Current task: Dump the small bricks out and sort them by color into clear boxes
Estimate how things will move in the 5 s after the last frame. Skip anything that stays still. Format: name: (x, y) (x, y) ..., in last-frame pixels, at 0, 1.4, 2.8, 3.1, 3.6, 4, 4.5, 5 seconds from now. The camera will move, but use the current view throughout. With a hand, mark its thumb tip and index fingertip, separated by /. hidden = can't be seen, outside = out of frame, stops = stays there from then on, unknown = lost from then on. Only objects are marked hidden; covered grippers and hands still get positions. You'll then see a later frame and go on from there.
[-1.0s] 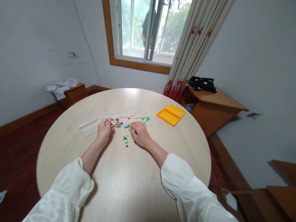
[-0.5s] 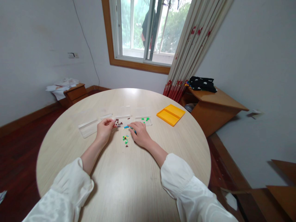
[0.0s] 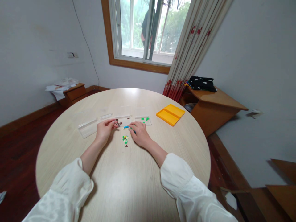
small blue brick: (126, 127) (126, 128) (128, 134) (128, 134) (129, 133) (129, 132) stops
left hand: (117, 120)/(116, 120) (121, 130)/(124, 130) (121, 131)/(123, 131) (120, 130)/(122, 131) (121, 131)/(121, 132) (123, 127)/(124, 128) (131, 130)/(128, 132) (131, 131)/(129, 130)
right hand: (130, 130)/(127, 127) (128, 132)/(126, 128) (129, 132)/(126, 132) (129, 134)/(127, 134) (129, 133)/(128, 132) stops

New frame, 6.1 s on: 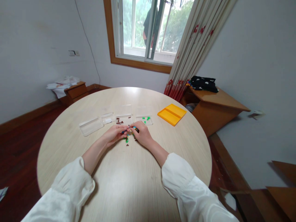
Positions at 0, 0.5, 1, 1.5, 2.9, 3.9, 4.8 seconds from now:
small blue square brick: hidden hidden hidden hidden (130, 137) (130, 137) (144, 157)
left hand: (130, 129)/(130, 130) (130, 130)/(128, 131) (127, 129)/(130, 129) (126, 130)/(131, 126) (126, 128)/(131, 126) (124, 122)/(122, 125) (120, 124)/(116, 126)
right hand: (130, 128)/(128, 129) (129, 129)/(128, 130) (130, 128)/(129, 129) (130, 128)/(127, 129) (130, 128)/(128, 129) (135, 138)/(135, 138) (145, 167)/(144, 157)

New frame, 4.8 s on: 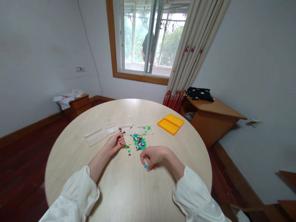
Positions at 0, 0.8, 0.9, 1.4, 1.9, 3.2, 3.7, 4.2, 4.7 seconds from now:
small blue square brick: (146, 166) (137, 150) (136, 147) (135, 143) (132, 142) (127, 145) hidden hidden hidden
left hand: (123, 134)/(120, 136) (126, 134)/(123, 141) (128, 135)/(124, 141) (131, 143)/(134, 141) (133, 145)/(134, 142) (130, 138)/(129, 138) (93, 125)/(86, 131) (91, 126)/(91, 131) unknown
right hand: (148, 176)/(146, 167) (133, 151)/(137, 152) (133, 148)/(136, 150) (133, 143)/(135, 145) (133, 141)/(136, 144) (135, 138)/(136, 142) (137, 136)/(136, 140) (141, 133)/(139, 137) (143, 132)/(141, 135)

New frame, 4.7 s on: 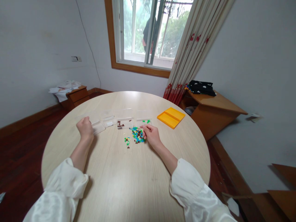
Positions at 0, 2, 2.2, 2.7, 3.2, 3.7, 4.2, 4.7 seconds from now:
right hand: (142, 125)/(140, 128) (142, 135)/(139, 135) (142, 135)/(139, 135) (141, 136)/(138, 136) (145, 134)/(140, 134) (144, 133)/(142, 134) (137, 133)/(136, 134) (136, 132)/(136, 132)

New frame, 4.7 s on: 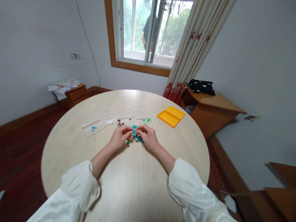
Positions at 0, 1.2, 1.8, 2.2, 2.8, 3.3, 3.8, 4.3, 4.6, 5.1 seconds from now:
small blue brick: (135, 131) (122, 122) (123, 124) (123, 124) (123, 123) (123, 123) (124, 123) (119, 124) hidden hidden
left hand: (136, 131)/(134, 132) (125, 123)/(121, 124) (126, 125)/(122, 125) (126, 126)/(122, 123) (126, 125)/(120, 124) (126, 124)/(119, 123) (126, 125)/(119, 124) (124, 124)/(118, 123) (109, 117)/(107, 119) (91, 117)/(88, 118)
right hand: (137, 131)/(136, 130) (136, 137)/(133, 138) (135, 138)/(136, 139) (136, 137)/(134, 137) (137, 137)/(134, 137) (136, 136)/(133, 137) (136, 138)/(134, 137) (137, 137)/(135, 138) stops

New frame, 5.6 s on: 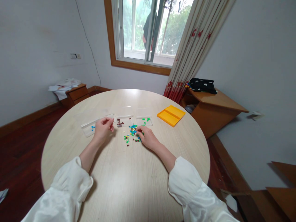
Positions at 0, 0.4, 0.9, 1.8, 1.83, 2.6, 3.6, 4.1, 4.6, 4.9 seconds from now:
small blue brick: (135, 132) (133, 132) (132, 132) (133, 132) (133, 132) (133, 132) (112, 120) hidden hidden hidden
left hand: (115, 118)/(112, 123) (134, 136)/(135, 132) (135, 135)/(133, 134) (133, 136)/(130, 137) (133, 136)/(130, 137) (134, 135)/(130, 137) (114, 121)/(110, 121) (95, 122)/(89, 122) (98, 120)/(92, 119) (108, 118)/(106, 118)

